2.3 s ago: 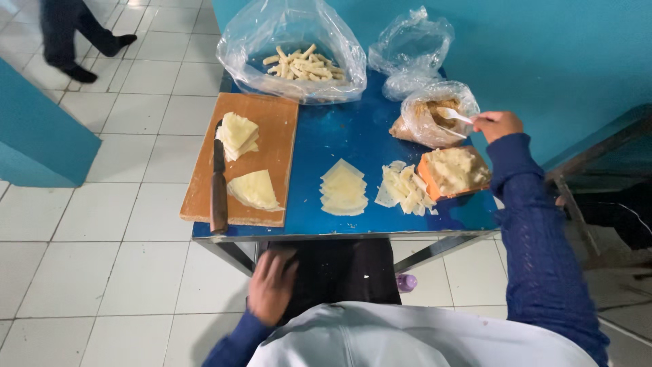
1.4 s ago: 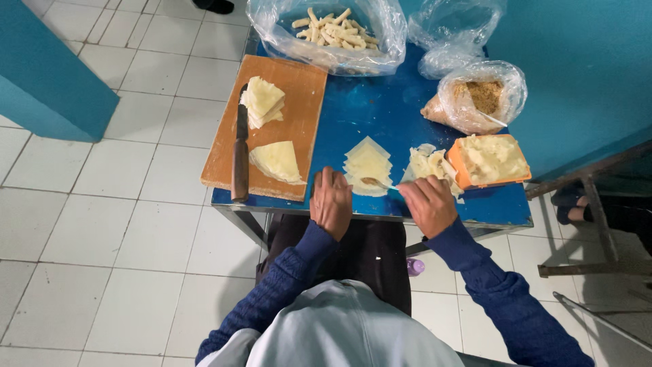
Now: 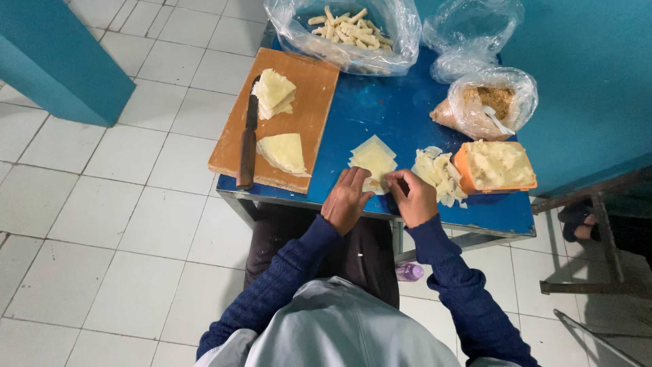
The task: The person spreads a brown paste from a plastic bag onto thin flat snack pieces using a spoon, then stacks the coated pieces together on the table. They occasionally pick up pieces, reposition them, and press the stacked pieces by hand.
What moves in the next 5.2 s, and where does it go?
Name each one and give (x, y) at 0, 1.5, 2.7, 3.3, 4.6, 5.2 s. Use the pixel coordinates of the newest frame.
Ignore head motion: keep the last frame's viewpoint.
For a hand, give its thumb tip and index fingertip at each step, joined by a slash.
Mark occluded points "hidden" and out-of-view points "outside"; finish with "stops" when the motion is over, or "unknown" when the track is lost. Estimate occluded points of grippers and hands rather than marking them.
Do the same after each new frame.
thin triangular pastry wrapper: (373, 170) (492, 174) outside outside outside hidden
left hand: (372, 195)/(369, 176) (463, 184)/(459, 180) (540, 228)/(546, 208) (361, 334)/(354, 321) (480, 324)/(461, 313) (433, 345)/(414, 330)
right hand: (390, 182)/(392, 178) (471, 190)/(477, 184) (616, 127)/(644, 92) (640, 229)/(625, 208) outside outside

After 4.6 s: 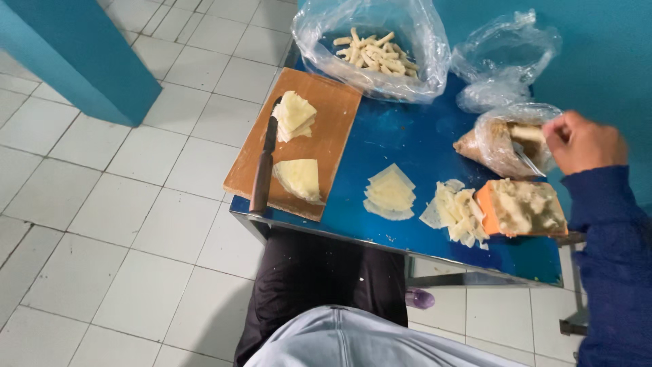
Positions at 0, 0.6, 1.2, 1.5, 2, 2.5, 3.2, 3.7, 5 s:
stack of round pastry sheets: hidden hidden outside (161, 242) (541, 117) (478, 100) (522, 162) (488, 209) (466, 68)
small clear plastic bag: (506, 49) (506, 49) (506, 49) (506, 49) (452, 24) (542, 5) (491, 188) (473, 239) (466, 67)
left hand: (297, 295)/(294, 286) (243, 305)/(241, 295) (52, 304)/(49, 294) (104, 227)/(125, 207) (477, 26)/outside (526, 27)/(542, 13) (383, 236)/(409, 228) (425, 274)/(422, 172) (372, 228)/(374, 188)
right hand: (553, 124)/(558, 131) (403, 109)/(399, 93) (191, 214)/(185, 188) (221, 209)/(200, 181) (584, 113)/(564, 88) (519, 71)/(501, 63) (537, 188)/(533, 158) (509, 253)/(502, 210) (482, 59)/(492, 32)

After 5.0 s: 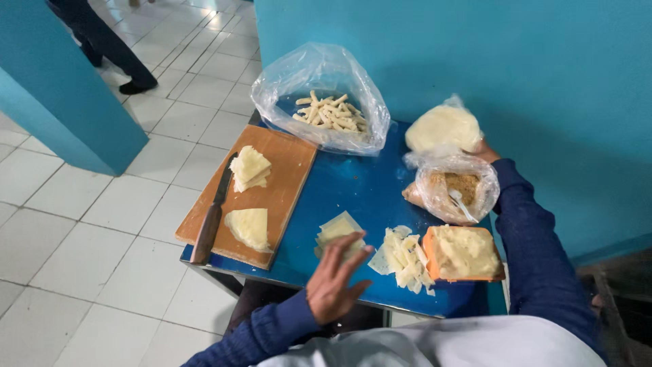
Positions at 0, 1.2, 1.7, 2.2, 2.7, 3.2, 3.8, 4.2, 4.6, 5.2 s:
white plastic spoon: (458, 200) (458, 200) (487, 203) (497, 187) (513, 205) (527, 212) (541, 218) (535, 215) (412, 260) (423, 265)
thin triangular pastry wrapper: (337, 234) (337, 234) (337, 234) (337, 234) (337, 234) (337, 234) (337, 234) (337, 234) (337, 234) (395, 256)
stack of round pastry sheets: (443, 131) (479, 140) stops
small clear plastic bag: (443, 133) (481, 138) stops
left hand: (372, 285)/(372, 247) (340, 258)/(337, 235) (353, 256)/(342, 245) (356, 257)/(351, 253) (361, 259)/(361, 252) (363, 261)/(365, 251) (365, 260)/(365, 248) (366, 258)/(366, 245) (371, 256)/(370, 242) (380, 255)/(380, 240)
right hand: (455, 130)/(461, 108) (418, 253)/(408, 242) (495, 209)/(500, 208) (523, 201)/(525, 205) (533, 209)/(537, 209) (543, 218)/(547, 218) (555, 226)/(562, 227) (557, 227)/(563, 229) (436, 266)/(439, 263) (448, 273)/(446, 273)

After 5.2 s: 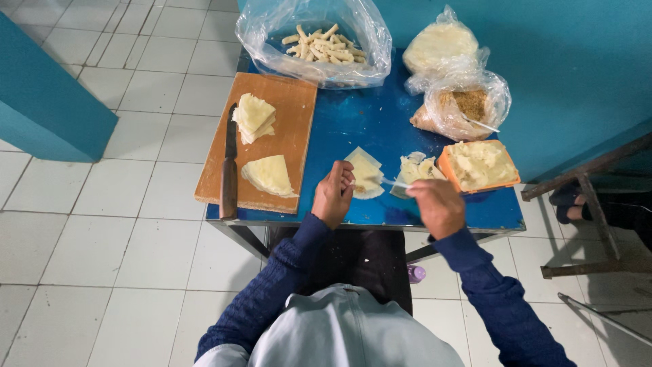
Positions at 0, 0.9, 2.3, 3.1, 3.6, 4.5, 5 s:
white plastic spoon: (393, 183) (463, 115) stops
thin triangular pastry wrapper: (364, 177) (362, 176) (362, 180) (363, 174) (363, 172) (356, 167) (354, 61)
left hand: (354, 185)/(351, 170) (365, 201)/(370, 178) (368, 203)/(366, 176) (358, 180)/(360, 178) (359, 184)/(356, 183) (357, 201)/(358, 188) (356, 197)/(355, 185)
right hand: (419, 188)/(416, 188) (382, 190)/(387, 185) (379, 189)/(377, 169) (370, 178)/(371, 174) (366, 186)/(368, 182) (376, 165)/(357, 140) (383, 58)/(384, 38)

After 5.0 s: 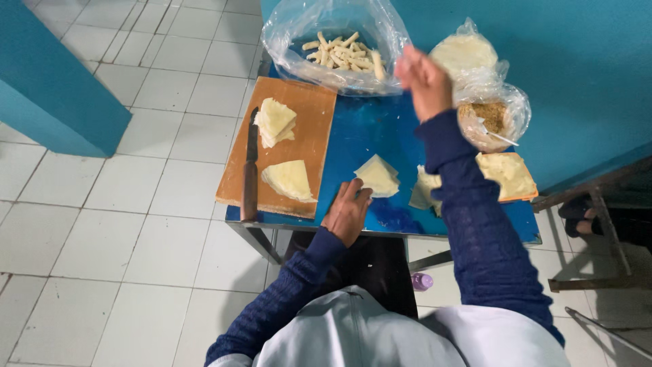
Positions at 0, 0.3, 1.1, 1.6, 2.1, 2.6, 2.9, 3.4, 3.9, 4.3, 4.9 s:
white plastic spoon: (481, 122) (481, 122) (508, 118) (499, 117) (432, 166) (392, 188) (415, 180) (491, 125) stops
left hand: (368, 201)/(368, 189) (363, 194)/(357, 181) (361, 189)/(355, 184) (356, 186)/(360, 182) (359, 184)/(356, 179) (360, 181)/(361, 176) (359, 180)/(361, 176) (360, 178)/(364, 175) (364, 179)/(366, 173) (370, 184)/(371, 175) (375, 198)/(376, 183)
right hand: (403, 63)/(403, 43) (510, 127)/(503, 118) (526, 123)/(529, 126) (518, 116)/(514, 117) (464, 180)/(457, 175) (418, 201)/(416, 194) (445, 196)/(441, 188) (427, 174)/(422, 166) (396, 191)/(402, 190) (396, 187)/(395, 184) (387, 186)/(391, 179)

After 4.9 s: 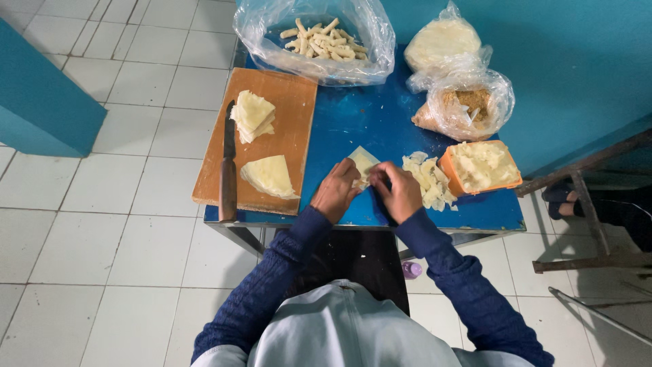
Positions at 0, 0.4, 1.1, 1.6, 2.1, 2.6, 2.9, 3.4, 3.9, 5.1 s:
left hand: (359, 192)/(359, 176) (361, 187)/(360, 176) (352, 173)/(356, 173) (354, 179)/(357, 173) (358, 177)/(357, 172) (356, 172)/(358, 171) (357, 170)/(358, 171) (355, 173)/(355, 170) (357, 174)/(356, 168) (351, 175)/(339, 167)
right hand: (372, 180)/(375, 171) (372, 171)/(371, 166) (369, 179)/(367, 174) (366, 179)/(367, 172) (375, 183)/(367, 173) (373, 181)/(370, 173) (366, 180)/(368, 172) (364, 175)/(367, 172) (367, 175)/(368, 169) (419, 45)/(418, 45)

